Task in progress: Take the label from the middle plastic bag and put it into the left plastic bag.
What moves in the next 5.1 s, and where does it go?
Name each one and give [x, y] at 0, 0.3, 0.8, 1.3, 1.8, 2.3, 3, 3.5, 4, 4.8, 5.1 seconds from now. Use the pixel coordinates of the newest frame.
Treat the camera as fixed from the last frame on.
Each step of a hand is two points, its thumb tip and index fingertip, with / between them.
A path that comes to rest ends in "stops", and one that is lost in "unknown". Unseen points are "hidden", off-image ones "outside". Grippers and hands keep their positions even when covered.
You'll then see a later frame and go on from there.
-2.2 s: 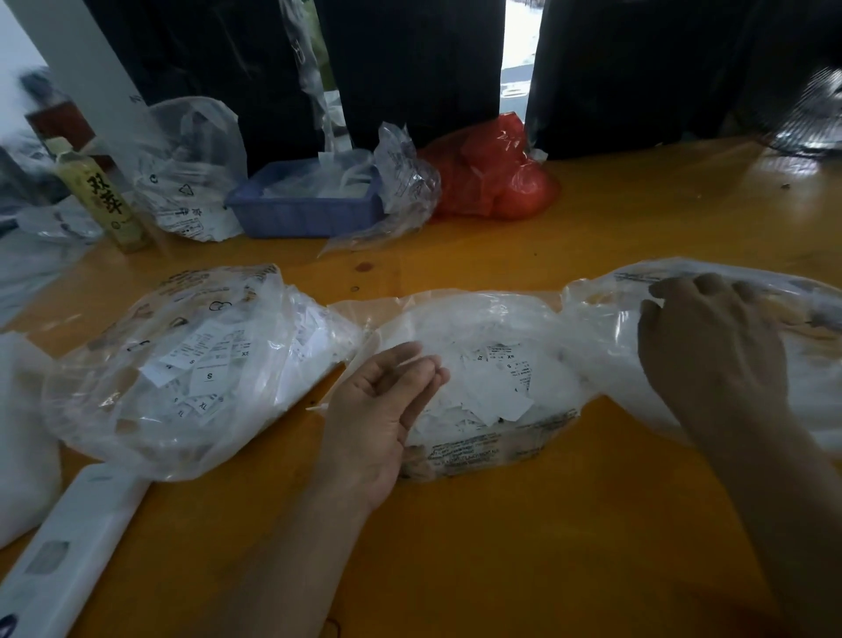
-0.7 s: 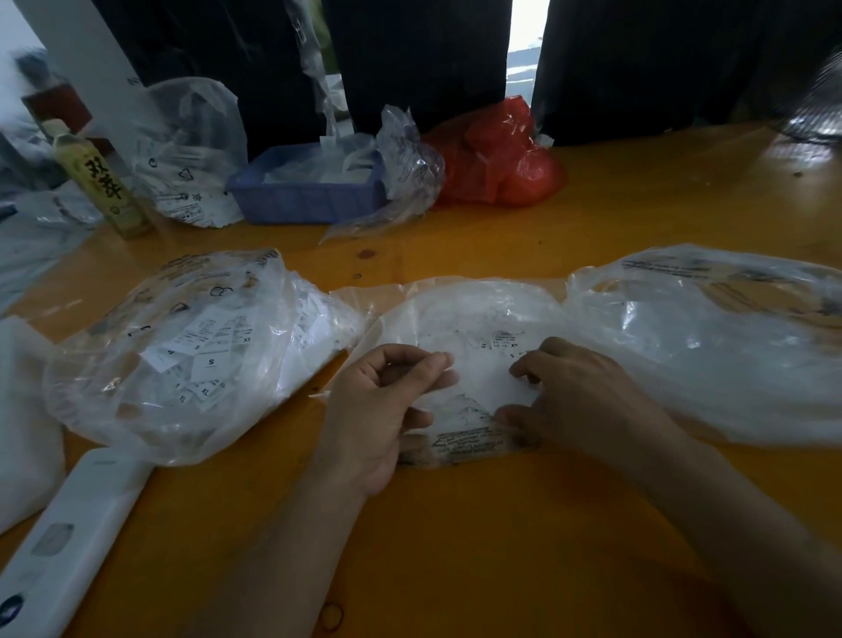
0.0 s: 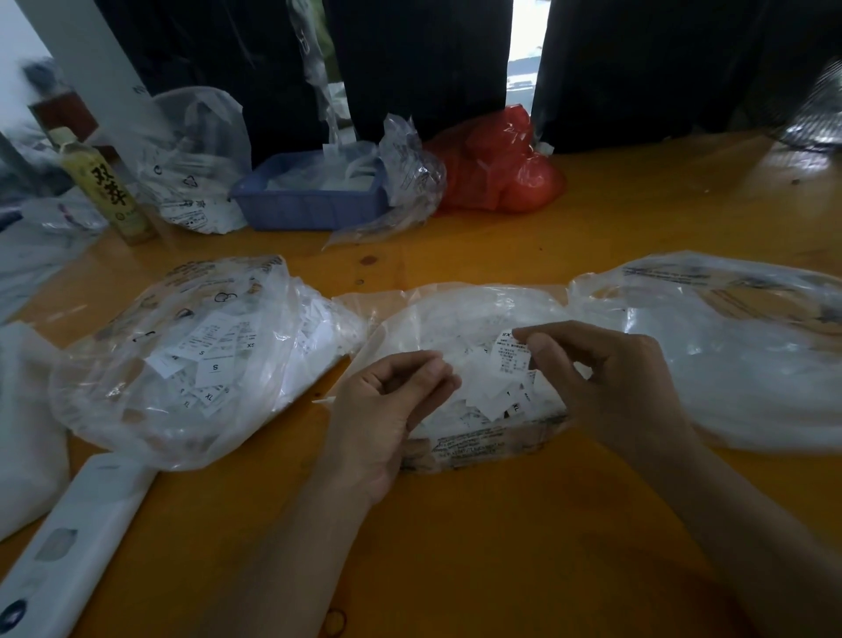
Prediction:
white printed label: [510, 353] [516, 348] [505, 353] [492, 366] [493, 373] [488, 391] [461, 403] [419, 336] hidden hidden hidden
small clear plastic pouch: [445, 375] [445, 370] [453, 380] [468, 391] [470, 391] [472, 396] [461, 400] [417, 336] hidden hidden hidden
small clear plastic pouch: hidden hidden hidden hidden hidden hidden hidden hidden hidden [497, 385] [479, 389]
left hand: [438, 364]/[441, 354] [441, 366]/[438, 353] [458, 368]/[457, 353] [484, 372]/[475, 365] [472, 376]/[473, 367] [473, 378]/[472, 368] [461, 372]/[457, 361] [399, 349]/[392, 314] [207, 354]/[216, 345] [480, 371]/[492, 372] [464, 366]/[475, 374]
right hand: [532, 341]/[519, 328] [522, 350]/[526, 303] [519, 354]/[520, 311] [511, 362]/[502, 351] [513, 362]/[499, 353] [491, 368]/[504, 316] [475, 393]/[469, 376] [533, 338]/[535, 325] [682, 337]/[667, 342] [508, 347]/[480, 346] [490, 369]/[487, 378]

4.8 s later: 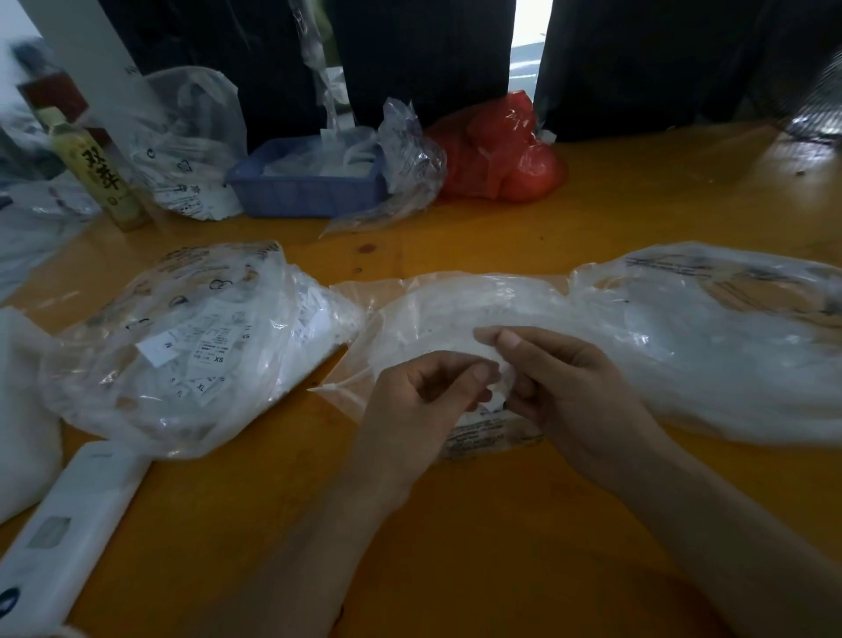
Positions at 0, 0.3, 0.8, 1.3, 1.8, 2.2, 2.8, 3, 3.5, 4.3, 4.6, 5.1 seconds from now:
white printed label: hidden hidden hidden hidden [503, 332] [523, 341] [521, 337] [505, 345] [503, 344] [504, 346] [503, 350] [495, 386]
small clear plastic pouch: [497, 375] [479, 379] [460, 362] [450, 360] [447, 361] [449, 375] [472, 384] [472, 381] [475, 382] [477, 383] [481, 386] [485, 391]
left hand: [480, 361]/[492, 362] [464, 355]/[475, 363] [449, 350]/[451, 352] [451, 347]/[455, 347] [438, 345]/[449, 349] [461, 363]/[455, 354] [473, 373]/[477, 363] [471, 372]/[474, 362] [470, 365]/[480, 361] [476, 367]/[484, 360] stops
right hand: [509, 337]/[481, 336] [490, 359]/[487, 368] [482, 365]/[481, 382] [491, 360]/[495, 356] [534, 330]/[516, 318] [531, 332]/[528, 318] [526, 334]/[523, 310] [516, 344]/[509, 325] [520, 341]/[510, 322] [524, 337]/[508, 319] [521, 342]/[503, 321] [504, 359]/[507, 324]

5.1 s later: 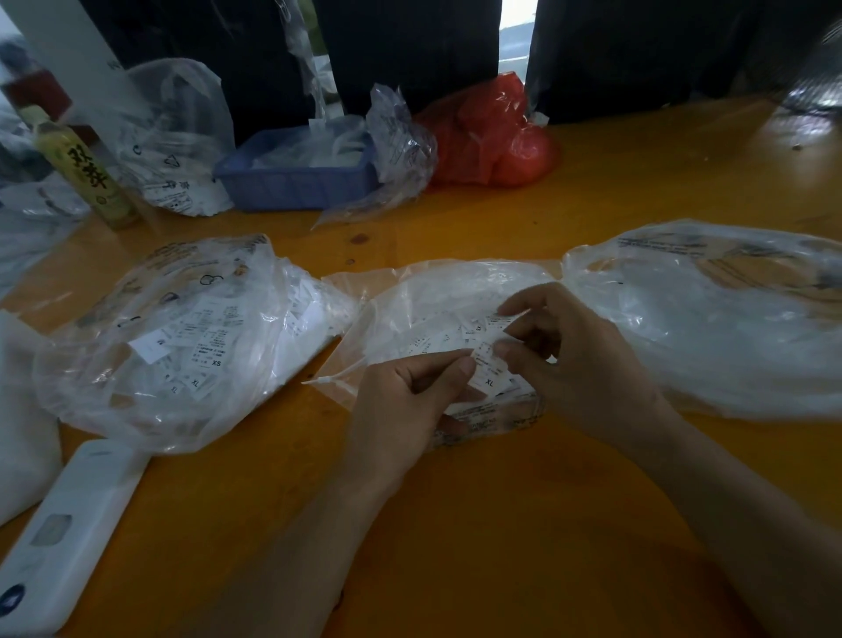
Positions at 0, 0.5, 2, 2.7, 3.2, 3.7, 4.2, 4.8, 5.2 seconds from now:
white printed label: hidden hidden hidden hidden hidden [488, 338] [479, 338] [476, 364] [515, 327]
small clear plastic pouch: hidden hidden [477, 366] [426, 346] [441, 354] [444, 350] [447, 355] [453, 365] [449, 358]
left hand: [471, 359]/[477, 348] [468, 355]/[462, 331] [478, 361]/[473, 341] [428, 335]/[423, 342] [435, 348]/[437, 340] [427, 337]/[444, 330] [440, 343]/[449, 336] [462, 342]/[464, 331] [442, 380]/[454, 344]
right hand: [497, 344]/[498, 309] [492, 342]/[488, 327] [483, 368]/[471, 315] [500, 332]/[497, 336] [484, 377]/[480, 344] [508, 338]/[504, 334] [507, 339]/[497, 320] [475, 355]/[475, 306] [542, 301]/[523, 292]

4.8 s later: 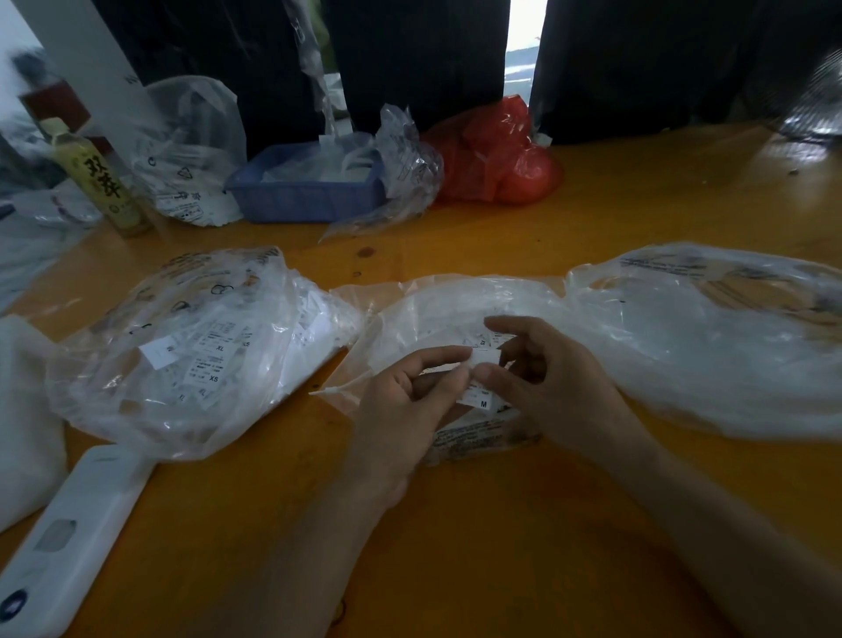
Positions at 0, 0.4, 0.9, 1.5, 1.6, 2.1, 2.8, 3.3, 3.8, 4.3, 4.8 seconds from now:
white printed label: [482, 378] [520, 342] [520, 340] [489, 344] [486, 348] [483, 350] [487, 354] [490, 356] [485, 358] [477, 369] [481, 358]
left hand: [468, 356]/[470, 345] [447, 393]/[459, 358] [458, 370]/[462, 356] [468, 372]/[470, 355] [470, 373]/[470, 357] [463, 371]/[467, 356] [452, 354]/[460, 349] [450, 359]/[453, 347] [450, 358]/[454, 348] [456, 354]/[459, 348] [445, 355]/[450, 344]
right hand: [481, 369]/[481, 321] [546, 318]/[528, 309] [538, 318]/[548, 276] [514, 339]/[525, 331] [510, 343]/[521, 334] [505, 348]/[519, 336] [516, 347]/[509, 331] [522, 346]/[513, 335] [514, 349]/[509, 339] [497, 355]/[500, 344] [504, 347]/[511, 330]

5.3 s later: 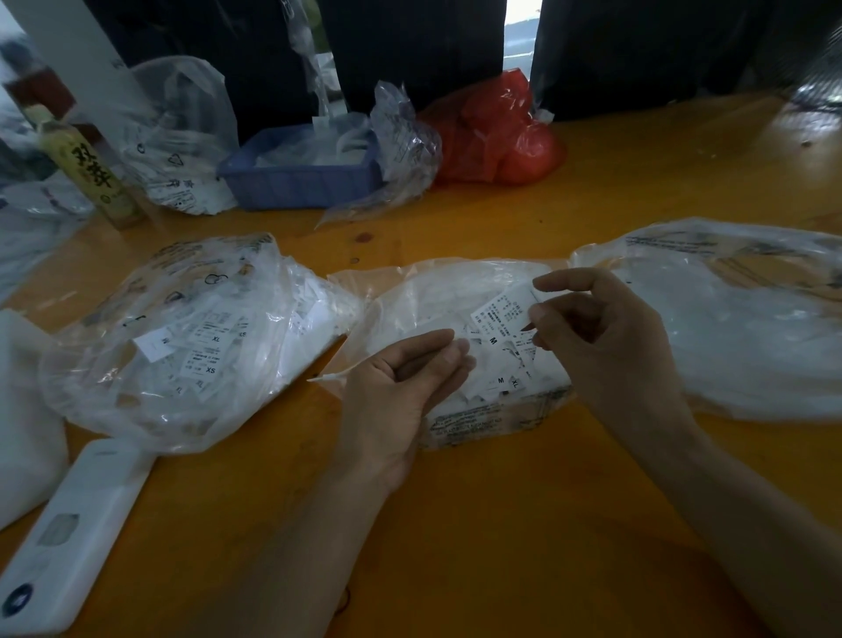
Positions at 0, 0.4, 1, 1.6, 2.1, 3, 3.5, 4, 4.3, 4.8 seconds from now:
white printed label: [500, 317] [485, 327] [483, 328] [481, 330] [483, 329] [471, 367] [476, 369] hidden hidden hidden
small clear plastic pouch: [458, 355] [462, 358] [461, 359] [459, 359] [464, 359] [462, 371] [470, 369] hidden hidden hidden
left hand: [462, 353]/[459, 333] [466, 357]/[463, 336] [465, 352]/[462, 335] [451, 348]/[457, 337] [459, 355]/[463, 340] [458, 352]/[461, 338] [465, 354]/[461, 331] [194, 322]/[200, 295] [202, 334]/[205, 320] [194, 317]/[178, 301]
right hand: [534, 307]/[538, 283] [520, 320]/[524, 304] [520, 324]/[524, 312] [517, 326]/[519, 316] [519, 324]/[520, 315] [483, 358]/[475, 334] [489, 357]/[484, 344] [660, 280]/[656, 273] [680, 305]/[671, 326] [682, 244]/[683, 224]

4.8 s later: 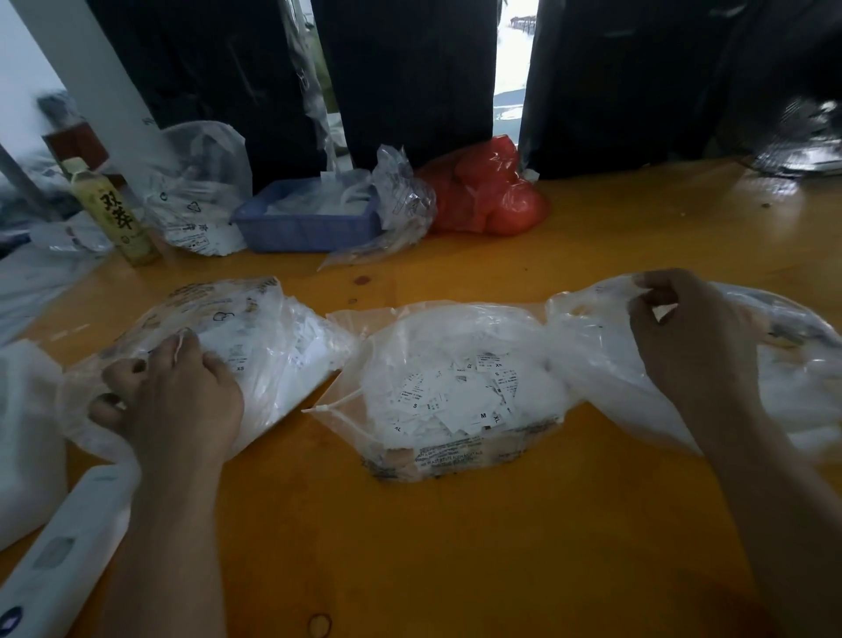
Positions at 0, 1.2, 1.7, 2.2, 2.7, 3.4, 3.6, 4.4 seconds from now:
white printed label: hidden hidden hidden hidden hidden [491, 352] [494, 353] [471, 372]
left hand: [202, 350]/[188, 335] [435, 375]/[444, 369] [442, 372]/[456, 368] [454, 388]/[457, 375] [440, 394]/[439, 385] [441, 384]/[444, 372] [441, 384]/[446, 376] [456, 385]/[455, 372]
right hand: [641, 294]/[641, 277] [649, 333]/[676, 335] [434, 413]/[443, 400] [459, 399]/[460, 408] [490, 361]/[483, 366] [494, 354]/[492, 351] [500, 341]/[496, 354] [491, 375]/[484, 356]

